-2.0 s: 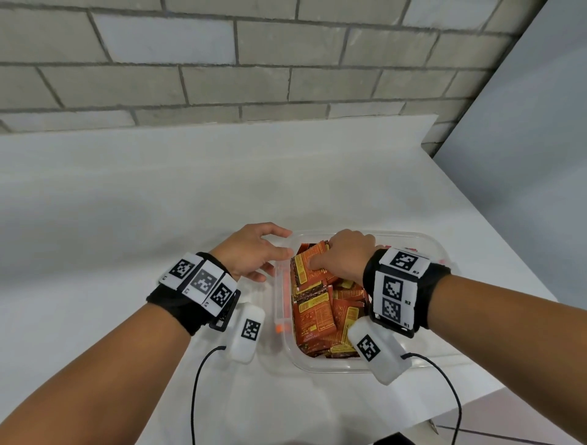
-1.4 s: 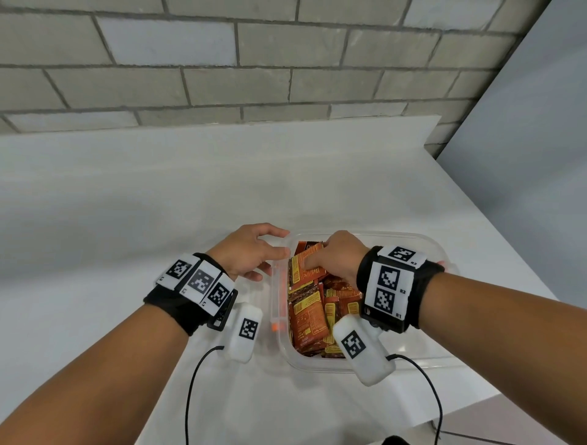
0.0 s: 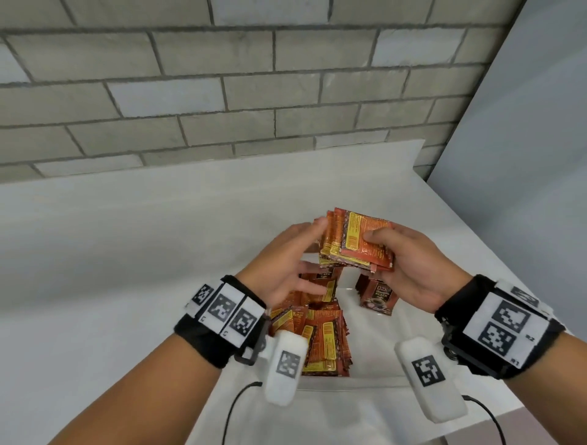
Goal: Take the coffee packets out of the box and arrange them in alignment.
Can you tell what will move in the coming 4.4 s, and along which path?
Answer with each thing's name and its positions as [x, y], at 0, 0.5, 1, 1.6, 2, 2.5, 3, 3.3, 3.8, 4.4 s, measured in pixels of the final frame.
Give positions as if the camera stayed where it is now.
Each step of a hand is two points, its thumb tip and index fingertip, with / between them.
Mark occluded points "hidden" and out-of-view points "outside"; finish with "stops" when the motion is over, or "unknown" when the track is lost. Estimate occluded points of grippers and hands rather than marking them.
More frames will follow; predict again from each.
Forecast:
stack of orange coffee packets: [356, 240] [357, 271] [349, 259] [352, 256] [357, 258] [361, 261] [361, 259] [360, 251] [368, 260] [370, 257]
left hand: [330, 219]/[331, 228] [365, 271]/[382, 272] [367, 263]/[369, 248] [366, 264]/[369, 241] [374, 270]/[376, 247] [362, 260]/[369, 247] [353, 251]/[360, 244] [363, 259]/[365, 239] [358, 255]/[363, 247] [362, 247]/[372, 242]
right hand: [360, 235]/[351, 226] [358, 269]/[366, 226] [388, 253]/[399, 240] [388, 252]/[378, 262] [381, 255]/[369, 259] [389, 256]/[384, 250] [396, 253]/[388, 246] [394, 251]/[383, 248] [398, 256]/[392, 246] [392, 256]/[391, 238]

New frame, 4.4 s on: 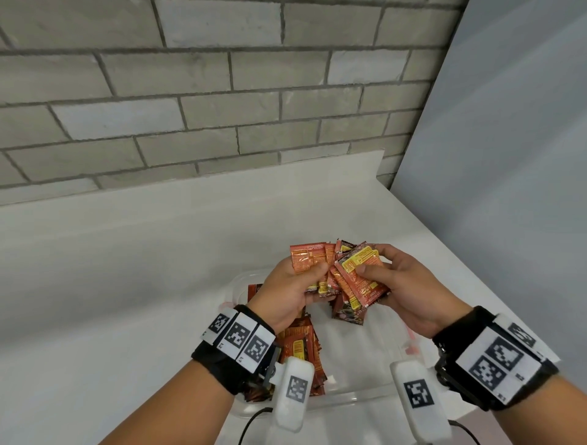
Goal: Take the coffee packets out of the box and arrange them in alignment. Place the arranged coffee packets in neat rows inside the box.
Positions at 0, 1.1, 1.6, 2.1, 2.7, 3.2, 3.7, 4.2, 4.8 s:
stack of orange coffee packets: [335, 271] [332, 273] [339, 269] [337, 270] [325, 277] [295, 258] [299, 262] stops
orange and black coffee packet: hidden hidden hidden hidden [328, 278] [311, 269] [315, 277] [346, 303] [340, 304]
left hand: [326, 261]/[336, 255] [347, 270]/[354, 268] [336, 244]/[360, 252] [350, 260]/[359, 258] [334, 265]/[342, 247] [313, 253]/[322, 247] [319, 263]/[324, 244] [310, 254]/[311, 252] [310, 253]/[312, 250]
right hand: [355, 267]/[354, 250] [316, 308]/[322, 219] [320, 309]/[329, 225] [321, 303]/[325, 231] [338, 267]/[340, 238] [328, 293]/[328, 287] [332, 267]/[323, 243] [367, 295]/[366, 298] [358, 291]/[358, 291]

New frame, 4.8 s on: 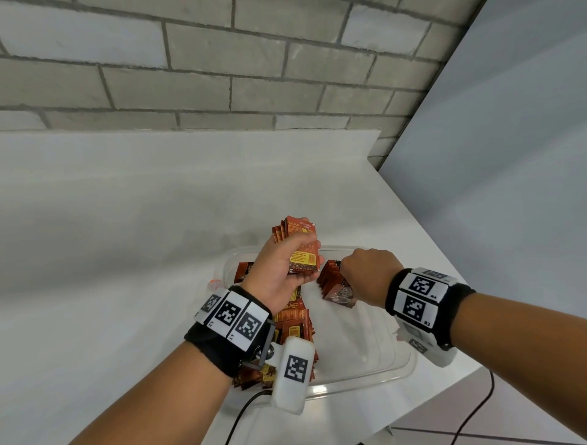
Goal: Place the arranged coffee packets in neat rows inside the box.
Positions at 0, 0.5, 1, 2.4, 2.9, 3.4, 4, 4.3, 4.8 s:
stack of orange coffee packets: [299, 245] [301, 246] [310, 251] [293, 240] [297, 244] [299, 245] [305, 251] [315, 257] [300, 246]
orange and black coffee packet: hidden hidden [320, 251] [335, 237] [351, 299] [342, 296] [350, 297] stops
left hand: [316, 234]/[316, 231] [316, 235]/[318, 232] [329, 248]/[329, 221] [321, 240]/[324, 230] [316, 237]/[317, 227] [317, 235]/[319, 233] [313, 247]/[322, 232] [338, 261]/[340, 244] [326, 253]/[328, 223]
right hand: [355, 276]/[354, 276] [357, 276]/[356, 275] [337, 227]/[333, 215] [346, 242]/[345, 235] [355, 286]/[352, 290] [352, 278]/[350, 282] [356, 263]/[352, 258] [337, 249]/[333, 226] [339, 283]/[338, 268]

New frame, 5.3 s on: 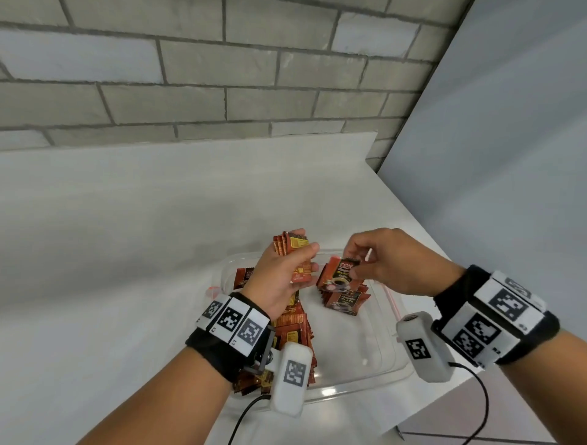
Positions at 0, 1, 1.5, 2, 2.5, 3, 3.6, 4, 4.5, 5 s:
stack of orange coffee packets: [293, 254] [300, 258] [302, 257] [303, 258] [295, 252] [296, 256] [300, 257] [300, 259] [307, 264] [297, 255]
orange and black coffee packet: [340, 275] [343, 302] [346, 303] [348, 302] [348, 302] hidden hidden hidden hidden hidden
orange and black coffee packet: hidden hidden hidden [326, 265] [322, 256] [345, 294] [344, 306] [345, 308] [350, 311] [350, 311]
orange and black coffee packet: hidden hidden hidden hidden hidden hidden hidden hidden [322, 272] [335, 227]
left hand: [320, 246]/[313, 231] [321, 249]/[316, 233] [311, 249]/[318, 240] [330, 257]/[336, 249] [316, 255]/[323, 245] [316, 238]/[315, 239] [317, 242]/[318, 242] [316, 241]/[319, 244] [329, 260]/[331, 252] [308, 231]/[320, 241]
right hand: [348, 270]/[344, 264] [358, 286]/[357, 284] [355, 284]/[357, 277] [330, 253]/[328, 232] [326, 271]/[326, 261] [353, 284]/[350, 280] [358, 291]/[357, 292] [354, 300]/[354, 288] [328, 253]/[324, 231] [350, 228]/[359, 227]

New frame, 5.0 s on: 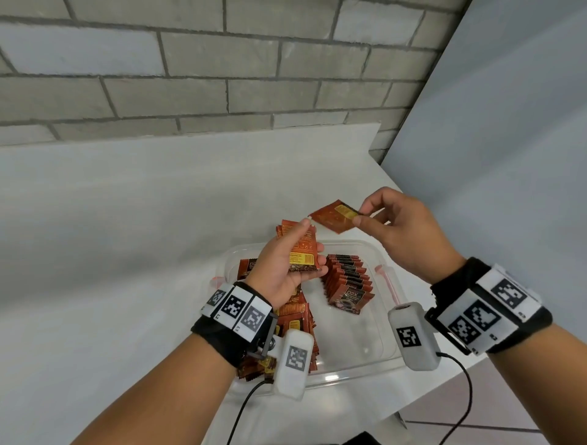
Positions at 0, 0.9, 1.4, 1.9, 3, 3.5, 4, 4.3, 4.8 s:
stack of orange coffee packets: [299, 245] [300, 244] [298, 245] [300, 246] [301, 246] [307, 257] [299, 246] stops
orange and black coffee packet: [336, 217] [340, 264] [348, 300] stops
left hand: [310, 222]/[321, 231] [322, 235]/[322, 228] [318, 236]/[319, 231] [319, 236]/[321, 231] [317, 236]/[320, 235] [330, 241]/[334, 241] [321, 248]/[324, 237] [329, 256]/[332, 240] [328, 253]/[330, 237]
right hand: [351, 218]/[360, 217] [352, 264]/[355, 258] [363, 292]/[364, 289] [364, 288]/[364, 285] [360, 288]/[364, 274] [334, 247]/[335, 233] [331, 270]/[332, 253] [337, 244]/[335, 219] [342, 241]/[330, 222]

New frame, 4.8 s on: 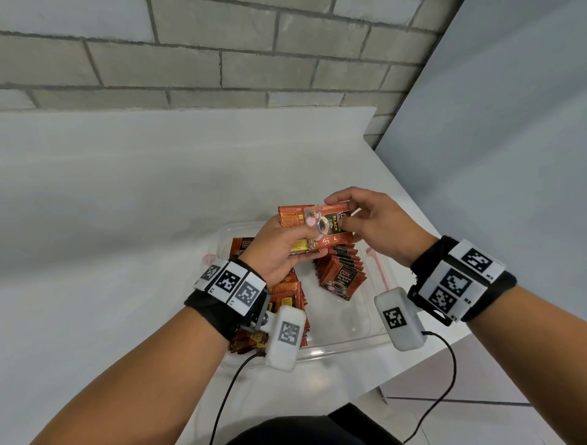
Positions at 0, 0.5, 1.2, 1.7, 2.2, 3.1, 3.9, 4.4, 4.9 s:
orange and black coffee packet: [329, 225] [333, 269] [339, 281] [336, 279] [339, 282] [346, 282] stops
orange and black coffee packet: hidden hidden hidden hidden hidden [325, 230] [319, 224] [327, 211] [344, 255]
left hand: [322, 232]/[324, 216] [313, 218]/[312, 207] [314, 219]/[315, 207] [316, 217]/[316, 212] [314, 217]/[315, 214] [309, 207]/[325, 213] [314, 220]/[316, 207] [313, 214]/[320, 209] [301, 206]/[303, 201]
right hand: [336, 221]/[325, 202] [346, 263]/[344, 264] [353, 271]/[351, 271] [347, 267]/[346, 268] [348, 270]/[346, 266] [337, 219]/[336, 208] [326, 236]/[330, 218] [343, 222]/[343, 214] [351, 244]/[338, 240]

